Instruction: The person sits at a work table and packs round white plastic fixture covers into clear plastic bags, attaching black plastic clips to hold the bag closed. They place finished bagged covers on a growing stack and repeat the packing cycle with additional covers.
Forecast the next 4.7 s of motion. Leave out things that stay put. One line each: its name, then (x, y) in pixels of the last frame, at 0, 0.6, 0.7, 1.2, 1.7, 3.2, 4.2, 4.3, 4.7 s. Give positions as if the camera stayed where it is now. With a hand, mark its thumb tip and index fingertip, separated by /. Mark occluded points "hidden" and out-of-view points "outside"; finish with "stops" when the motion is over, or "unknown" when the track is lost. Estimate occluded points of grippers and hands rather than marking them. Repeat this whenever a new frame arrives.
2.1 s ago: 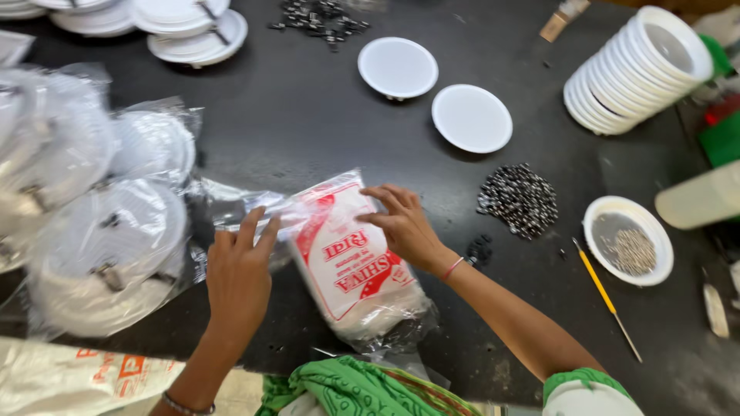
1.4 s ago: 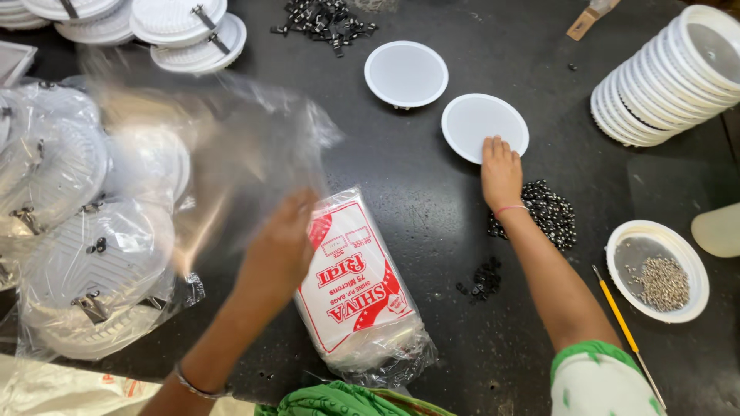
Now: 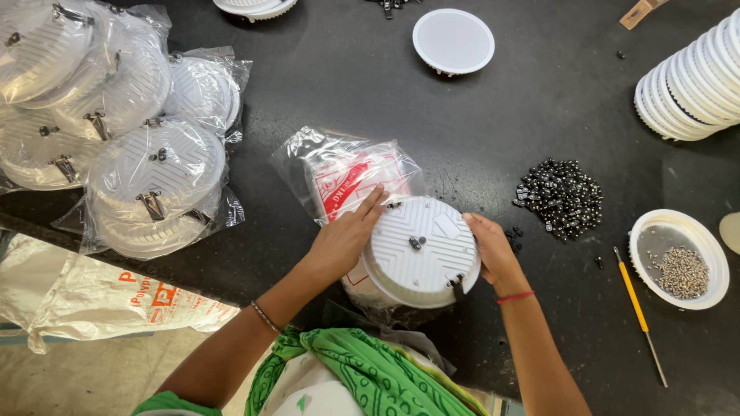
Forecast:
round white fixture cover: (421, 251) (417, 265) (416, 257) (388, 231) (378, 231) (380, 192) (363, 185) (363, 187) (380, 262)
clear plastic bag: (341, 173) (345, 176) (345, 177) (289, 196) (270, 224) (386, 194) (376, 199) (374, 198) (397, 219)
left hand: (351, 236)/(383, 192) (361, 231)/(384, 193) (352, 239)/(382, 196) (350, 258)/(354, 204) (366, 197)/(364, 173) (365, 265)/(354, 232) (366, 241)/(375, 237) (374, 232)/(380, 228) (325, 154)/(343, 183)
right hand: (466, 217)/(452, 221) (461, 216)/(448, 222) (464, 212)/(451, 219) (441, 235)/(425, 229) (432, 231)/(422, 222) (422, 218)/(425, 202) (482, 267)/(480, 250) (486, 266)/(483, 252) (452, 199)/(442, 192)

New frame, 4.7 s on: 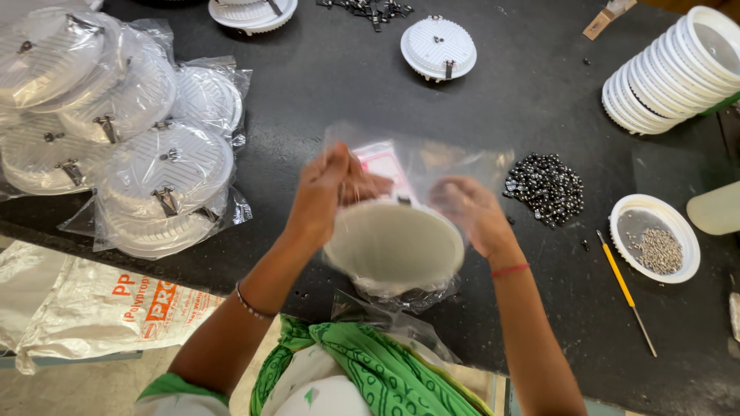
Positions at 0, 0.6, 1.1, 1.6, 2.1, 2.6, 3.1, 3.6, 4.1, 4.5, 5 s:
round white fixture cover: (393, 245) (381, 287) (385, 295) (389, 298) (385, 296) (395, 281) (191, 145) (138, 145) stops
round white fixture cover: (438, 47) (438, 47) (438, 47) (438, 47) (438, 47) (438, 47) (438, 47) (438, 47) (437, 47) (434, 80) (462, 166)
clear plastic bag: (405, 208) (383, 272) (386, 280) (389, 288) (387, 284) (392, 268) (190, 146) (136, 149) stops
left hand: (338, 147)/(355, 173) (369, 233)/(371, 228) (382, 229)/(373, 221) (410, 254)/(396, 239) (377, 254)/(387, 248) (369, 231)/(366, 205) (197, 240)/(173, 231) (225, 245)/(202, 235) (232, 247)/(215, 239) (250, 240)/(238, 230) (277, 227)/(272, 215)
right hand: (451, 190)/(441, 185) (407, 247)/(393, 237) (393, 242)/(393, 247) (394, 242)/(394, 250) (399, 243)/(392, 251) (430, 235)/(422, 222) (262, 152)/(261, 138) (308, 106)/(315, 104) (458, 70)/(471, 69) (459, 104)/(467, 97) (490, 198)/(487, 194)

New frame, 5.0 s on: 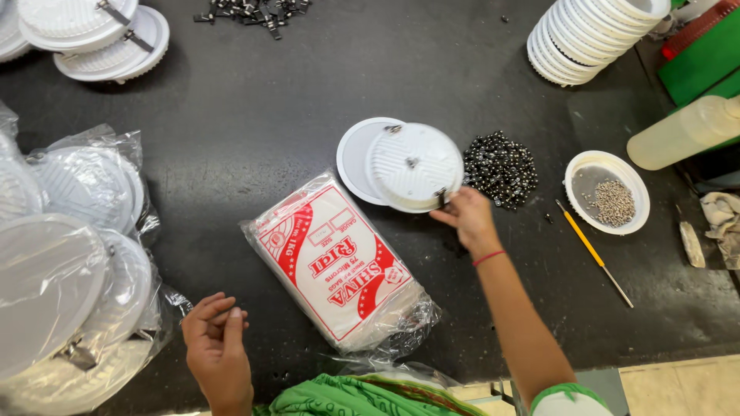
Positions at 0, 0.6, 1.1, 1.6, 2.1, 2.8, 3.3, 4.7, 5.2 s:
round white fixture cover: (363, 159) (363, 159) (387, 153) (387, 152) (364, 140) (354, 177) stops
round white fixture cover: (415, 166) (441, 88) stops
clear plastic bag: (399, 372) (399, 372) (399, 372) (399, 372) (399, 372) (395, 365) (395, 320) (293, 283) (314, 260)
left hand: (236, 313)/(226, 303) (334, 240)/(327, 223) (346, 162)/(343, 158) (344, 166)/(341, 163) (323, 145)/(319, 139) (369, 372)/(374, 322) (362, 296)/(364, 296) (254, 246)/(247, 237) (216, 223)/(222, 222)
right hand: (452, 192)/(447, 188) (444, 121)/(446, 118) (381, 191)/(387, 153) (370, 144)/(378, 116) (444, 233)/(449, 217) (432, 340)/(422, 337) (429, 257)/(425, 257) (335, 208)/(334, 198) (339, 170)/(339, 186)

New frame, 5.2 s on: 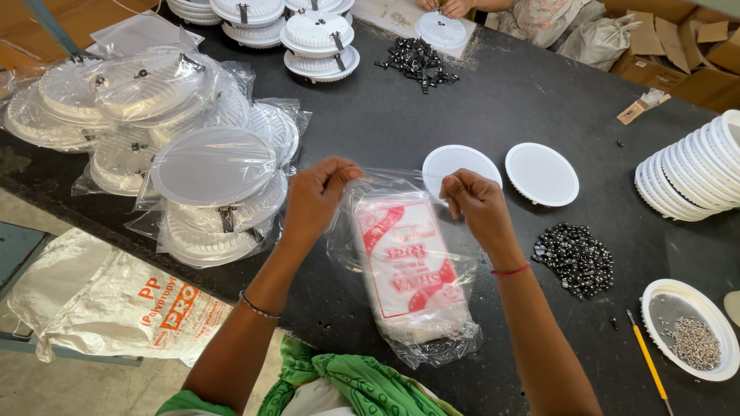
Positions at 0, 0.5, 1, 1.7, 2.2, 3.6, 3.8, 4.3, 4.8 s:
round white fixture cover: (460, 173) (460, 173) (460, 173) (460, 173) (460, 173) (466, 288) (439, 286) (432, 262) (399, 232)
clear plastic bag: (399, 237) (391, 172) (368, 206) (376, 251) (340, 194) (337, 220) (334, 226) (405, 242) (403, 233)
left hand: (354, 173)/(355, 177) (351, 100)/(329, 122) (366, 271)/(389, 238) (404, 330)/(434, 303) (352, 251)/(365, 236) (415, 282)/(438, 245) (417, 289)/(441, 250) (437, 303)/(480, 274) (391, 313)/(412, 260)
right hand: (448, 180)/(441, 193) (459, 105)/(455, 108) (461, 273)/(449, 257) (360, 241)/(377, 197) (376, 262)/(371, 252) (509, 302)/(495, 294) (485, 297)/(473, 287) (483, 283)/(472, 273) (442, 247)/(435, 241)

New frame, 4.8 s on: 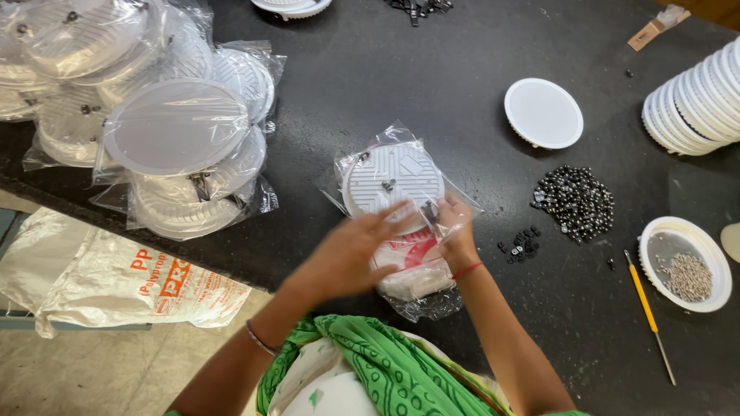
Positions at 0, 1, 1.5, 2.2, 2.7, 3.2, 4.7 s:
round white fixture cover: (393, 187) (419, 248) (411, 293) (409, 294) (408, 296) (406, 297) (415, 301)
clear plastic bag: (397, 188) (434, 217) (413, 276) (411, 281) (409, 279) (407, 283) (419, 289)
left hand: (388, 273)/(408, 218) (385, 181)/(408, 206) (395, 235)/(405, 234) (411, 231)/(407, 219) (370, 231)/(403, 223) (398, 224)/(399, 220) (411, 269)/(433, 258)
right hand: (438, 199)/(430, 193) (507, 217)/(498, 204) (445, 243)/(426, 240) (431, 256)/(419, 240) (432, 259)/(418, 252) (426, 256)/(414, 244) (440, 253)/(431, 243)

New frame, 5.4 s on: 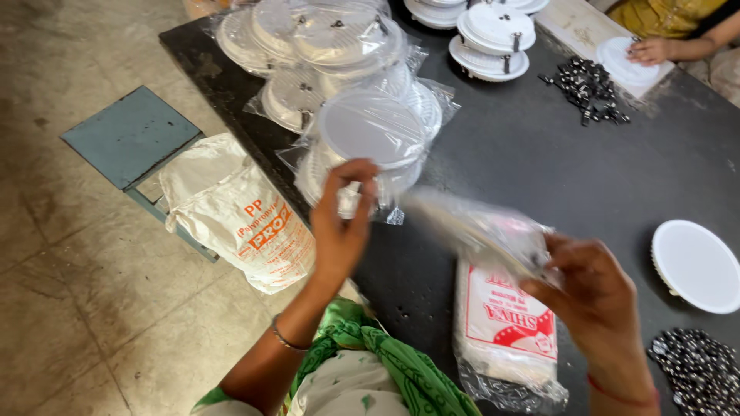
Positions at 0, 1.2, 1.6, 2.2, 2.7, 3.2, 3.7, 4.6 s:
round white fixture cover: (480, 235) (381, 132) stops
clear plastic bag: (486, 237) (382, 137) stops
red-printed pack of plastic bags: (506, 312) (506, 312) (509, 289) (512, 288) (506, 286) (512, 289) (504, 263) (507, 264)
left hand: (369, 183)/(368, 168) (484, 329)/(494, 301) (512, 362)/(516, 356) (542, 368)/(543, 359) (515, 378)/(532, 348) (492, 337)/(503, 333) (500, 336)/(511, 329) (514, 331)/(517, 311)
right hand: (529, 288)/(544, 269) (565, 401)/(570, 396) (505, 396)/(509, 368) (504, 338)/(508, 326) (498, 336)/(508, 327) (527, 375)/(522, 358) (526, 315)/(524, 309) (533, 343)/(537, 329)

